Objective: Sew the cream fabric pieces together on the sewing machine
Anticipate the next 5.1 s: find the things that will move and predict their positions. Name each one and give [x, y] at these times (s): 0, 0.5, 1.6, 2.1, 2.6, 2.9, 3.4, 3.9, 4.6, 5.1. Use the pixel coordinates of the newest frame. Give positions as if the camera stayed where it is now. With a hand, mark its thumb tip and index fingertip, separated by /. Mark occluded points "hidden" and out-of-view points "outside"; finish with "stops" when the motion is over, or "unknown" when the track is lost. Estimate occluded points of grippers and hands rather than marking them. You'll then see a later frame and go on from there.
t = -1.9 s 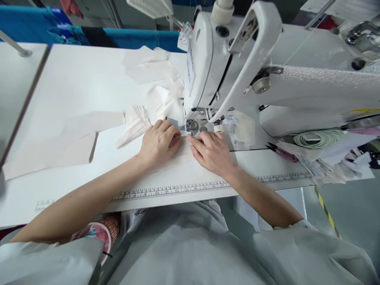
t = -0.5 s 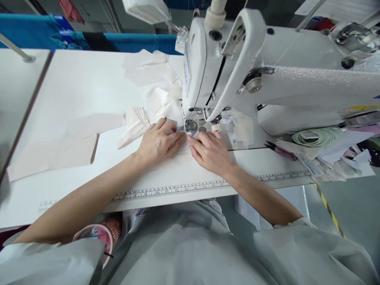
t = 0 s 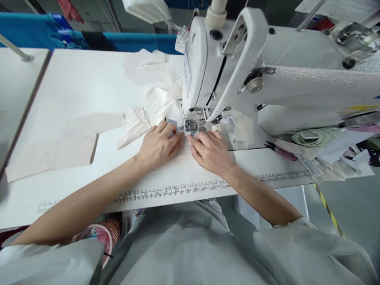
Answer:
sheer cream fabric panel: [178, 154] [179, 155] [171, 151] [171, 151] [171, 152] [173, 151] [173, 151] [173, 151] [174, 150] [176, 150]
left hand: [181, 140]/[181, 136] [182, 140]/[182, 136] [152, 167]/[159, 164] [155, 168]/[159, 165] [156, 169]/[160, 165] [157, 173]/[165, 168] [173, 186]/[182, 181] [191, 173]/[189, 160] [183, 132]/[180, 136] [183, 131]/[180, 134]
right hand: [192, 145]/[187, 136] [195, 143]/[186, 135] [198, 142]/[187, 137] [198, 142]/[188, 136] [198, 142]/[188, 137] [207, 139]/[196, 134] [221, 149]/[221, 149] [202, 169]/[202, 173] [186, 160]/[182, 160] [187, 155]/[184, 156]

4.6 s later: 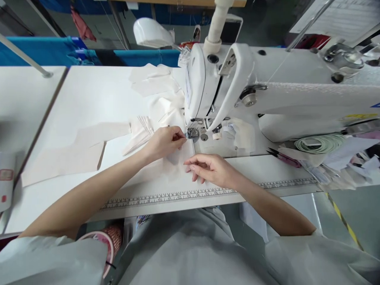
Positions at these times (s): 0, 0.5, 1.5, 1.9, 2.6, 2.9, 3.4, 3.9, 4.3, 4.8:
sheer cream fabric panel: [177, 157] [179, 156] [180, 159] [180, 159] [186, 155] [186, 156] [186, 150] [187, 151] stops
left hand: [185, 139]/[183, 143] [186, 138]/[183, 141] [184, 138]/[183, 141] [183, 139]/[183, 138] [189, 160]/[191, 147] [189, 160]/[191, 147] [188, 156]/[190, 143] stops
right hand: [189, 167]/[184, 167] [190, 162]/[187, 162] [197, 153]/[194, 144] [195, 154]/[193, 146] [195, 154]/[192, 144] [195, 153]/[191, 144] [193, 148]/[189, 139] [194, 148]/[189, 140] [194, 147]/[189, 140] [203, 136]/[205, 139]

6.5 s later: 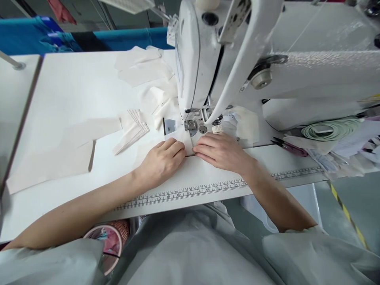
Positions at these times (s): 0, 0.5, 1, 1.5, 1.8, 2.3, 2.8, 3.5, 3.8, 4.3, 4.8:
right hand: [196, 152]/[195, 152] [197, 147]/[195, 151] [198, 149]/[195, 153] [196, 149]/[194, 152] [196, 148]/[194, 152] [200, 158]/[194, 154] stops

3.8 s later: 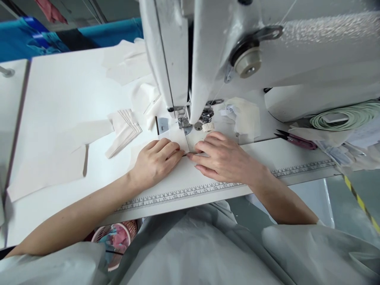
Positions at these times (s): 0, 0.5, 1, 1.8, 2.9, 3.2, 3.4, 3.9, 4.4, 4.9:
sheer cream fabric panel: [175, 138] [174, 137] [175, 137] [174, 137] [173, 139] [170, 140] [169, 139] [167, 135] [163, 125] [159, 118]
left hand: [179, 154]/[182, 153] [181, 154]/[182, 153] [181, 152]/[181, 151] [180, 154]/[184, 152] [181, 154]/[183, 153] [181, 156]/[183, 154] [181, 156]/[182, 156] [179, 152]/[183, 148] [177, 142]/[181, 137] [173, 135]/[178, 131]
right hand: [197, 162]/[192, 157] [198, 160]/[191, 154] [198, 160]/[191, 155] [198, 161]/[191, 157] [199, 154]/[189, 150] [196, 156]/[192, 153] [196, 155]/[190, 153] [195, 153]/[189, 150] [194, 144]/[185, 137] [194, 138]/[182, 130]

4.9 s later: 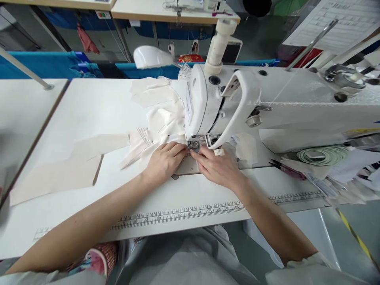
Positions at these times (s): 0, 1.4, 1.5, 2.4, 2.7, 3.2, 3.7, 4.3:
sheer cream fabric panel: [173, 139] [174, 140] [174, 140] [172, 135] [171, 129] [171, 137] stops
loose heap of cream fabric pieces: [161, 105] [161, 105] [161, 105] [161, 105] [161, 105] [161, 105] [161, 105] [168, 99]
left hand: [183, 154]/[188, 151] [186, 161]/[191, 155] [186, 160]/[190, 153] [186, 156]/[189, 149] [181, 146]/[183, 140] [133, 152]/[133, 154] [146, 152]/[151, 150] [156, 111]/[166, 107]
right hand: [201, 159]/[191, 150] [202, 160]/[190, 151] [203, 160]/[192, 151] [204, 148]/[212, 156] [206, 151]/[210, 158] [204, 157]/[205, 160] stops

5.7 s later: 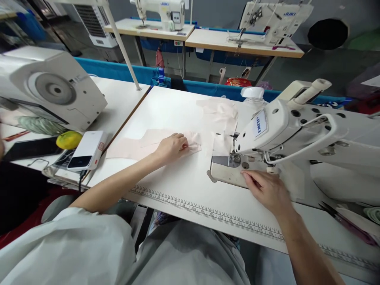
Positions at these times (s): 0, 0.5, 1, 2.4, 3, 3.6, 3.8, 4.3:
small cream fabric strip: [189, 146] [183, 156] [222, 179] [225, 178] stops
wide cream fabric panel: hidden hidden hidden [142, 153] [143, 155] [174, 184] stops
left hand: [187, 147]/[185, 149] [190, 145]/[188, 148] [220, 167]/[218, 169] [154, 132]/[158, 132] [147, 152]/[147, 154] [190, 223]/[196, 197] [195, 224]/[197, 196] [194, 223]/[196, 196]
right hand: [245, 175]/[241, 175] [246, 175]/[242, 177] [240, 183]/[234, 181] [234, 183]/[227, 173] [238, 181]/[229, 172] [240, 181]/[231, 172] stops

